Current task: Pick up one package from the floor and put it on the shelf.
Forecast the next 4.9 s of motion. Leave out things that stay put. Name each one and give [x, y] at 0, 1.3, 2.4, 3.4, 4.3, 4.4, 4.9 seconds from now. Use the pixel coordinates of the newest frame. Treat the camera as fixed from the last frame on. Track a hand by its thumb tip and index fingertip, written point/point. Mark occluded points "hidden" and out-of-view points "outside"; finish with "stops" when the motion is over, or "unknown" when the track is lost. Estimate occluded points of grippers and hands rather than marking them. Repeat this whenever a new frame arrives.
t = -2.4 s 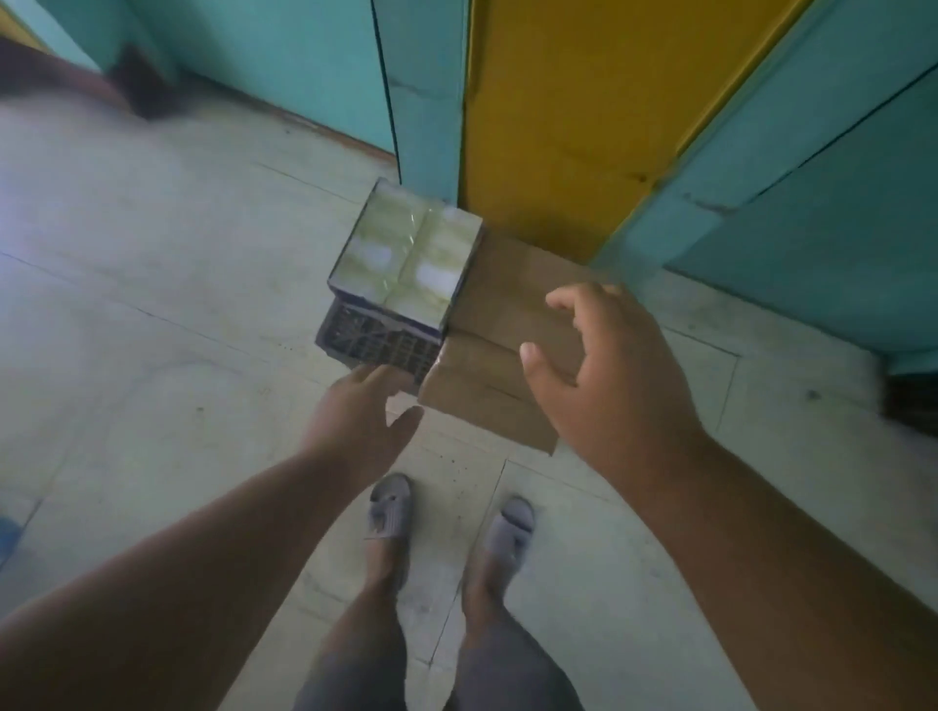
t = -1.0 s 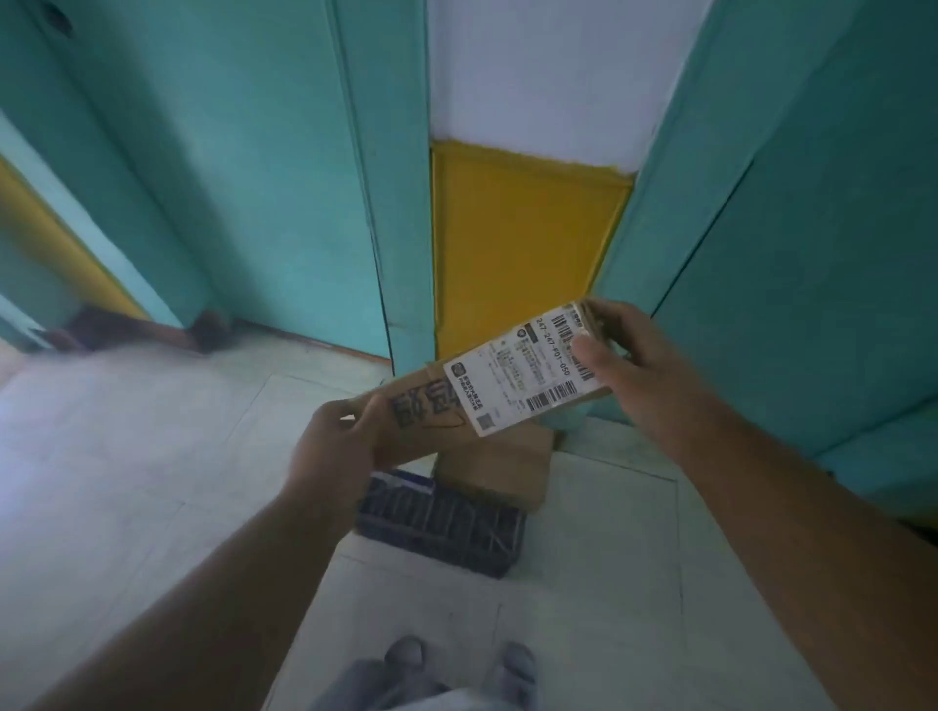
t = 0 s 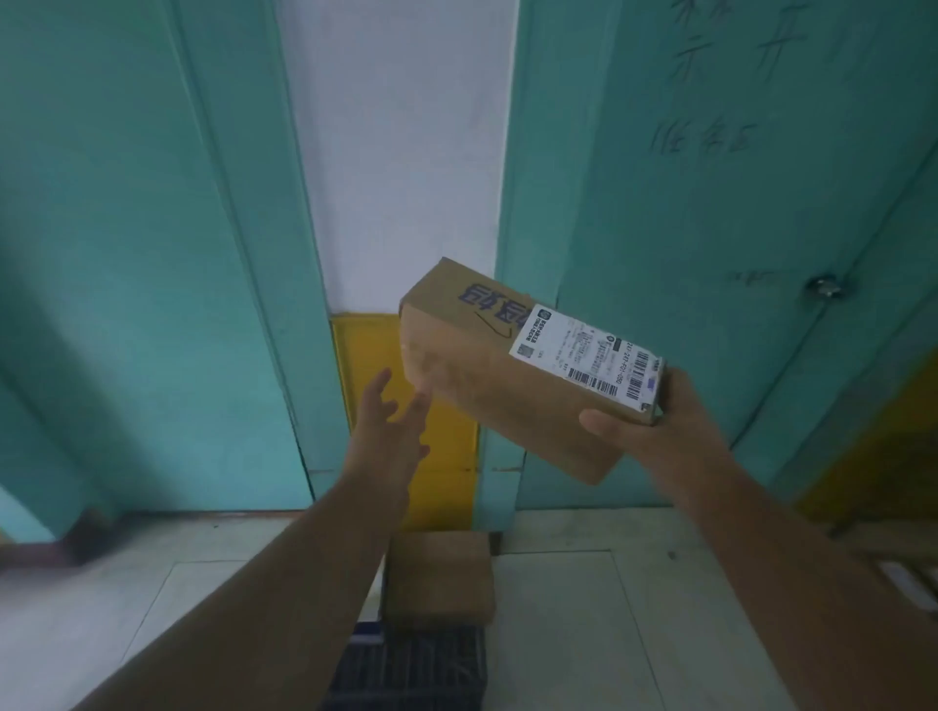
long cardboard box with blue characters and white label: [525, 371] outside outside outside outside outside outside
left hand: [424, 377]/[387, 363] outside outside outside outside outside outside
right hand: [575, 425]/[620, 374] outside outside outside outside outside outside

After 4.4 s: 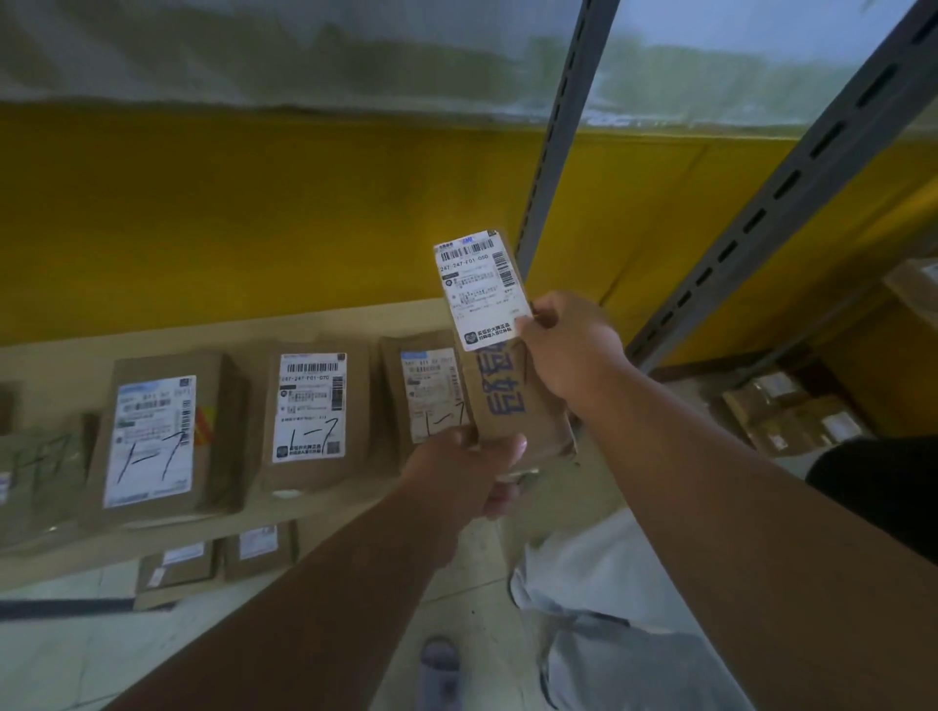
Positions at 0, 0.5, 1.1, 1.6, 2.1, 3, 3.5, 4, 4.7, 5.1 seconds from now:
long cardboard box with blue characters and white label: [503, 353] [496, 356] [500, 359] [260, 505] hidden hidden hidden hidden hidden hidden
left hand: [524, 437]/[514, 430] [509, 428]/[504, 428] [495, 432]/[474, 440] outside unknown
right hand: [522, 309]/[526, 307] [524, 333]/[529, 321] [508, 360]/[522, 329] outside unknown

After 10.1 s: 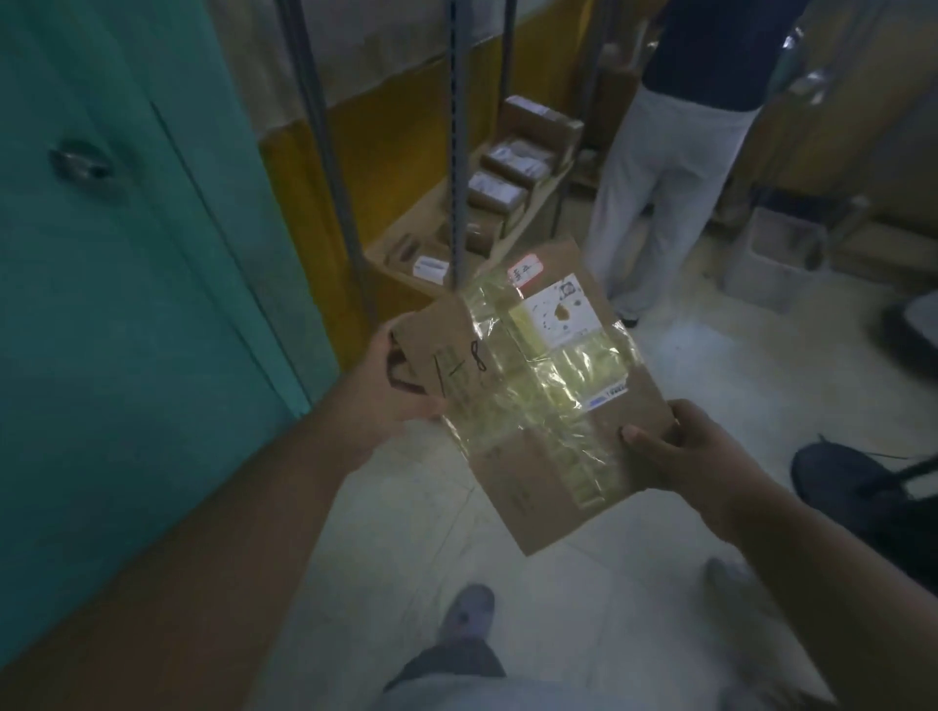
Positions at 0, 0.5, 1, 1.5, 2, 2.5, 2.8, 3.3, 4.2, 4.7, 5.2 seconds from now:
wide brown cardboard box with yellow tape: [533, 391] [688, 252] [663, 190] [651, 154] [636, 192] [599, 246] [543, 260] [498, 275] [502, 280] [568, 253] hidden
left hand: [448, 407]/[423, 320] [644, 250]/[613, 207] [622, 204]/[596, 170] [627, 167]/[584, 149] [640, 206]/[603, 210] [590, 265]/[570, 272] [542, 283]/[526, 282] [507, 295]/[496, 295] [522, 314]/[506, 310] [617, 349]/[597, 357] [664, 431]/[643, 454]
right hand: [622, 432]/[633, 418] [747, 282]/[753, 283] [705, 201]/[710, 205] [687, 164]/[680, 169] [656, 203]/[648, 205] [619, 249]/[614, 255] [560, 267]/[555, 265] [507, 278]/[505, 272] [514, 291]/[504, 284] [578, 314]/[554, 314] [620, 330]/[579, 335]

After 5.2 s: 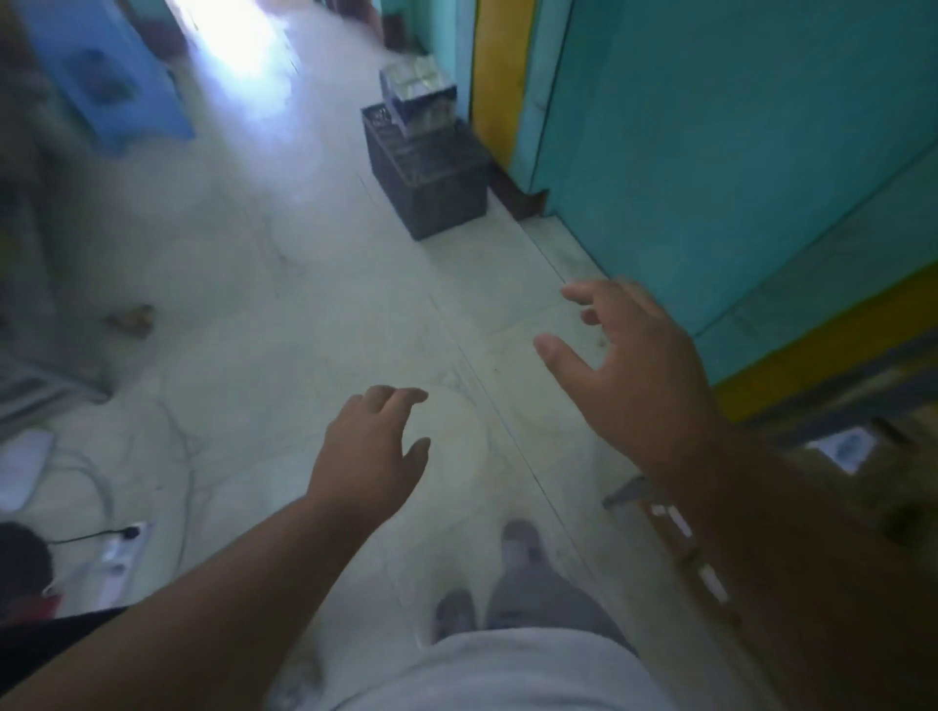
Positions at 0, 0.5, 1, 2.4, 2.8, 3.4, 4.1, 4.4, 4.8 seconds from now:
taped white, yellow and blue printed box: [418, 97] [418, 97] [418, 97] [418, 97] [421, 92] outside outside outside outside
left hand: [424, 443]/[420, 396] [334, 182]/[316, 150] [298, 28]/[292, 8] [378, 59]/[384, 58] [392, 79]/[392, 85] outside outside outside outside
right hand: [542, 335]/[562, 290] [370, 13]/outside outside [413, 35]/[429, 39] [430, 86]/[451, 80] outside outside outside outside

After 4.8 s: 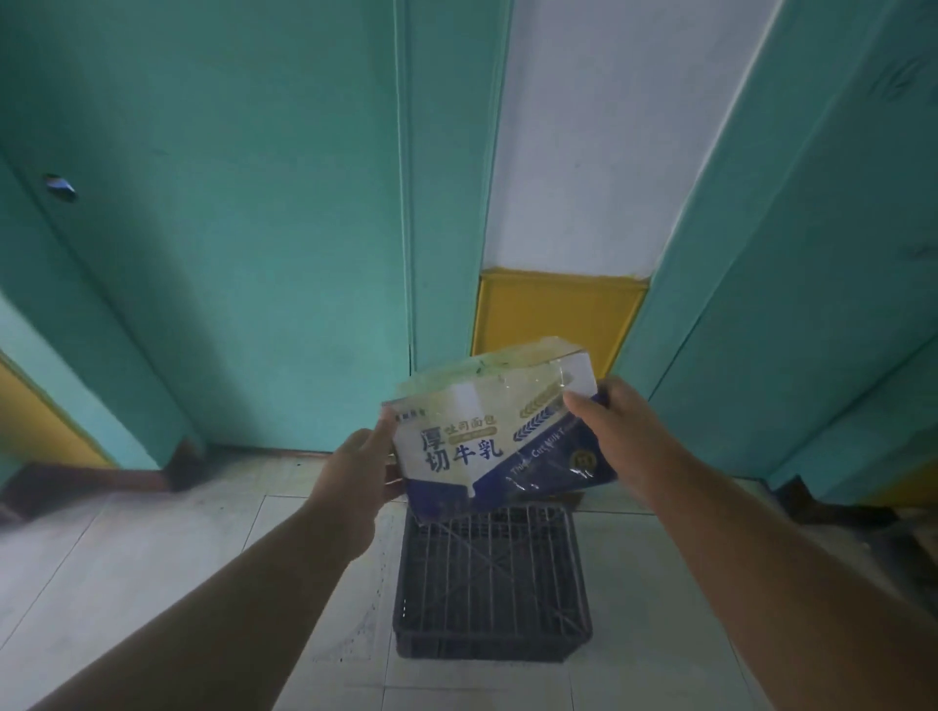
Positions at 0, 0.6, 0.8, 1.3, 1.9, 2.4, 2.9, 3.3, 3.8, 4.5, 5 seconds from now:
taped white, yellow and blue printed box: [498, 430] [752, 494] [858, 525] outside outside outside outside outside outside outside outside
left hand: [393, 410]/[420, 433] [717, 560]/[680, 502] [794, 576]/[781, 535] outside outside outside outside outside outside outside outside
right hand: [559, 385]/[572, 403] [863, 570]/[867, 529] outside outside outside outside outside outside outside outside outside

